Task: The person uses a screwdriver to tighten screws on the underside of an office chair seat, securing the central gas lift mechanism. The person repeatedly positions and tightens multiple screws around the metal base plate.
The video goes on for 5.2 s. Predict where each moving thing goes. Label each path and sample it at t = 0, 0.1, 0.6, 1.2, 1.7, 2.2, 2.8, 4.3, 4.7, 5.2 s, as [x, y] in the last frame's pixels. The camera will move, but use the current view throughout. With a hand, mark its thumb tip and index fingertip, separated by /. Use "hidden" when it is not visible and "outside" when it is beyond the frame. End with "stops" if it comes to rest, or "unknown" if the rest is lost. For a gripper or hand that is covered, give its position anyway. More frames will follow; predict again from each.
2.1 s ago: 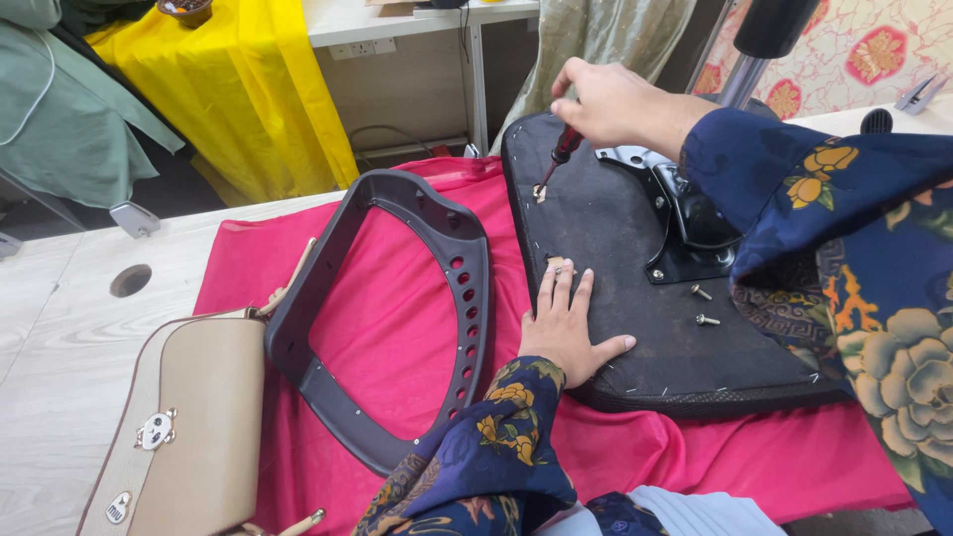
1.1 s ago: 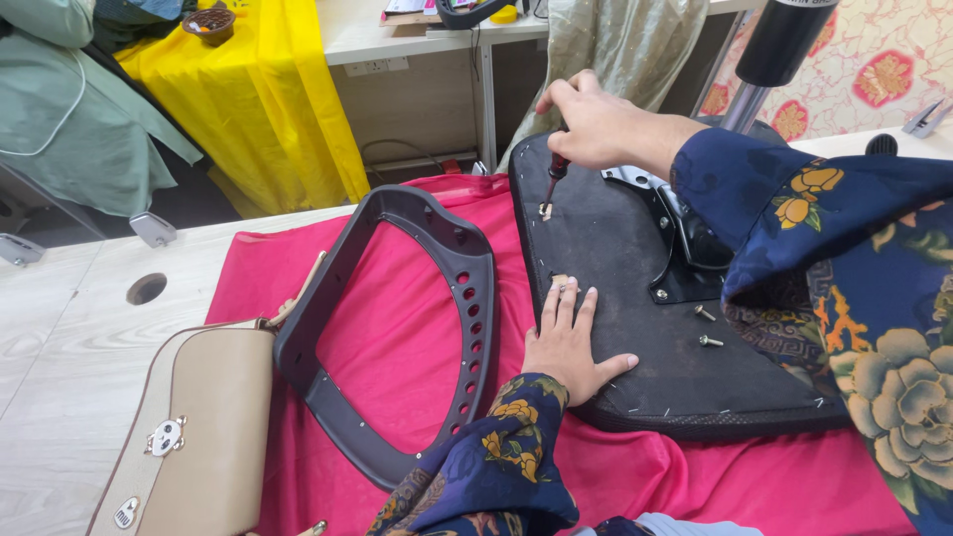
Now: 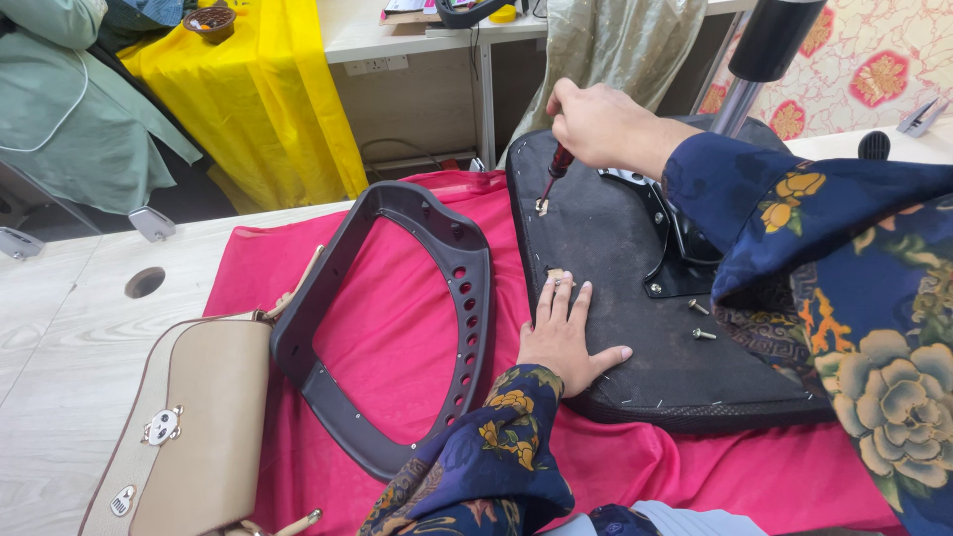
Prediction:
right hand: [559, 123]/[561, 108] [560, 127]/[565, 115] [557, 125]/[557, 107] [561, 128]/[568, 115] [545, 150]/[543, 119] [547, 151]/[546, 111] [555, 136]/[553, 111] [560, 151]/[560, 118] [558, 157]/[556, 113] [557, 162]/[554, 114]

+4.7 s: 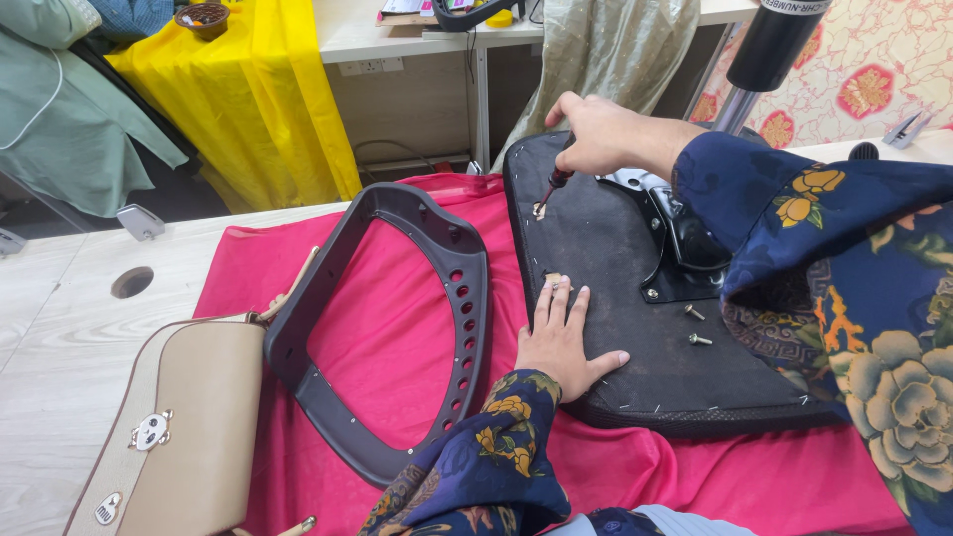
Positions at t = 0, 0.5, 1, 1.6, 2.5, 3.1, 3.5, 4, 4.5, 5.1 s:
red and black screwdriver: [560, 171] [562, 171] [564, 172] [566, 175] [601, 231] [599, 259] [604, 259] [632, 306] [670, 325] [779, 291]
left hand: [625, 358]/[580, 286] [626, 358]/[580, 285] [626, 358]/[580, 285] [625, 358]/[579, 285] [591, 305]/[571, 273] [572, 268]/[544, 221] [603, 299]/[577, 246] [632, 338]/[604, 293] [670, 361]/[605, 294] [717, 335]/[651, 282]
right hand: [557, 160]/[555, 117] [556, 166]/[553, 117] [561, 167]/[564, 120] [567, 171]/[567, 127] [611, 253]/[608, 244] [601, 284]/[605, 268] [606, 287]/[602, 271] [634, 336]/[631, 310] [669, 354]/[667, 344] [755, 316]/[783, 318]

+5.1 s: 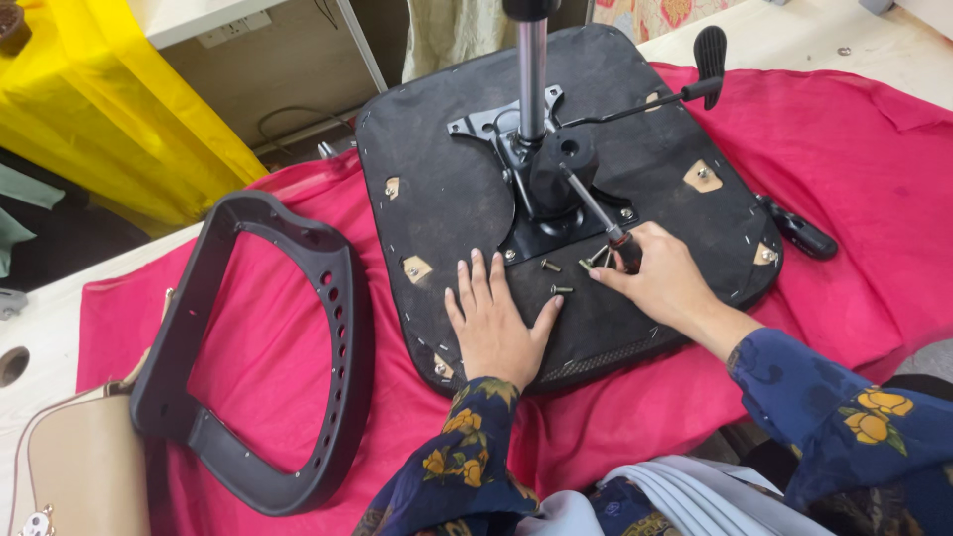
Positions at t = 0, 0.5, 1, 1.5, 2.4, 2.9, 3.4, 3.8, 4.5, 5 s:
red and black screwdriver: [616, 238] [726, 178] [764, 118] [758, 126] [755, 125] [735, 117] [734, 109] [733, 109] [716, 108] [719, 106]
left hand: [560, 298]/[491, 255] [509, 255]/[437, 240] [502, 260]/[439, 244] stops
right hand: [597, 270]/[626, 264] [744, 196]/[743, 170] [782, 94]/[825, 50] [765, 108]/[794, 53] [770, 91]/[790, 41] [744, 51]/[752, 60] [755, 33]/[730, 33] [748, 44]/[734, 32] [730, 45]/[717, 26] [736, 49]/[725, 27]

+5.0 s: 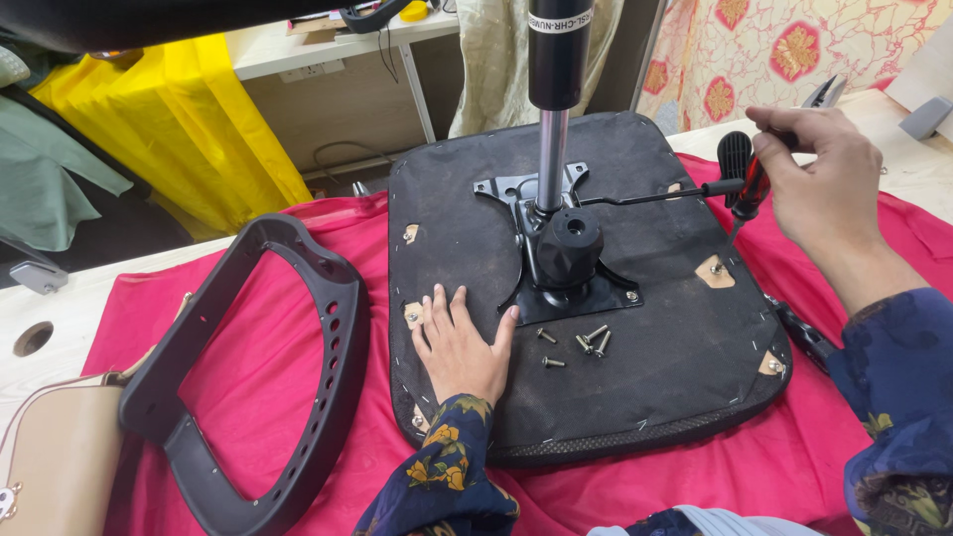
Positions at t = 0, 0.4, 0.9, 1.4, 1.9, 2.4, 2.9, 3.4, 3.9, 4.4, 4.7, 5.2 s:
red and black screwdriver: [750, 191] [754, 188] [756, 192] [765, 189] [781, 205] [812, 201] [683, 323] [626, 313] [649, 296] [659, 261] stops
silver screw: [545, 335] [545, 335] [545, 335] [545, 335] [545, 335] [545, 335] [545, 335] [545, 335] [515, 308] [478, 198] [484, 175] [487, 173]
left hand: [513, 309]/[454, 288] [512, 310]/[454, 288] [513, 311]/[454, 288] [511, 310]/[452, 288] [514, 310]/[455, 287] [516, 312]/[456, 289] [530, 325]/[473, 295] [547, 353]/[522, 311] [513, 314]/[505, 307] [473, 203]/[472, 194] [480, 178]/[471, 174] [485, 173]/[480, 167]
right hand: [770, 139]/[760, 116] [771, 133]/[759, 114] [766, 136]/[755, 122] [787, 130]/[775, 105] [797, 165]/[796, 140] [886, 187]/[895, 188] [649, 344]/[657, 330] [591, 344]/[609, 338] [611, 310]/[625, 314] [622, 269]/[637, 272] stops

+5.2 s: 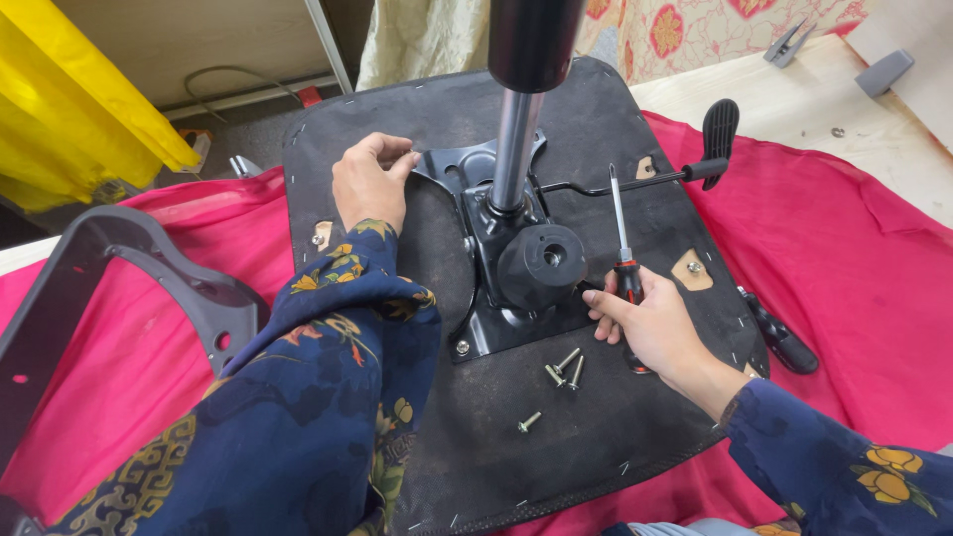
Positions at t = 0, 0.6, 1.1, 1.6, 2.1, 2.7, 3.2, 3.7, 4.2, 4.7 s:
red and black screwdriver: [628, 277] [628, 279] [628, 279] [628, 281] [629, 279] [657, 249] [368, 169] [361, 93] [405, 64] [395, 77]
silver screw: [414, 153] [411, 154] [412, 158] [416, 155] [411, 149] [393, 167] stops
left hand: [412, 156]/[404, 147] [409, 156]/[400, 148] [413, 162]/[409, 145] [410, 158]/[407, 146] [410, 153]/[397, 136] [410, 310]/[381, 281] [417, 389]/[371, 345] stops
right hand: [588, 293]/[606, 293] [589, 297]/[607, 296] [590, 294]/[606, 296] [590, 294]/[606, 296] [590, 294]/[608, 296] [684, 293]/[635, 215] [396, 196]/[365, 150] [373, 83]/[387, 72] [388, 35]/[386, 21] [376, 54]/[381, 31]

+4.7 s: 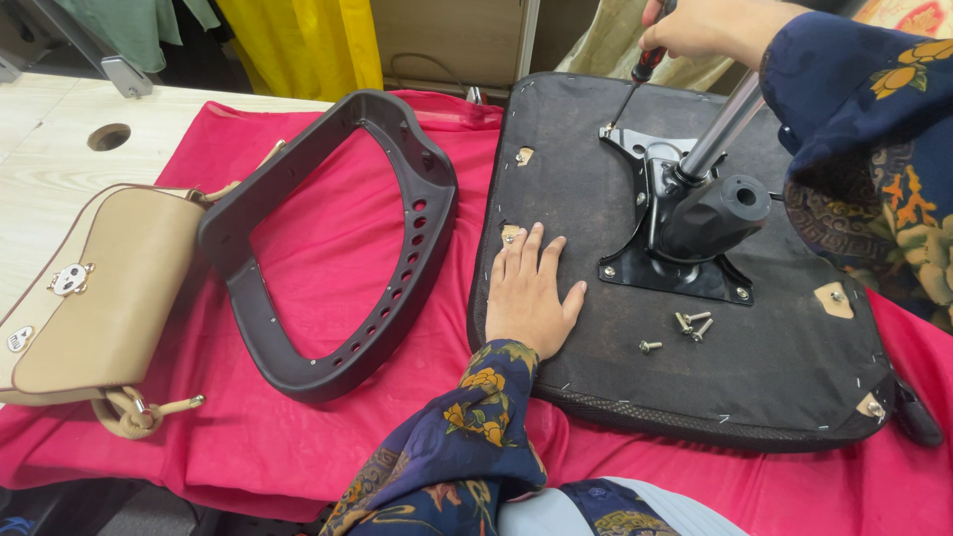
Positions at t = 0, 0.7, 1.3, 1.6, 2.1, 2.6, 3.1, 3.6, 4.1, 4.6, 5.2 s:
right hand: [644, 41]/[653, 28] [647, 29]/[654, 23] [649, 30]/[666, 32] [650, 13]/[662, 33] outside [652, 0]/[662, 27] [650, 8]/[647, 2] [645, 18]/[648, 3] [649, 13]/[655, 11] [654, 19]/[655, 18] [649, 15]/outside

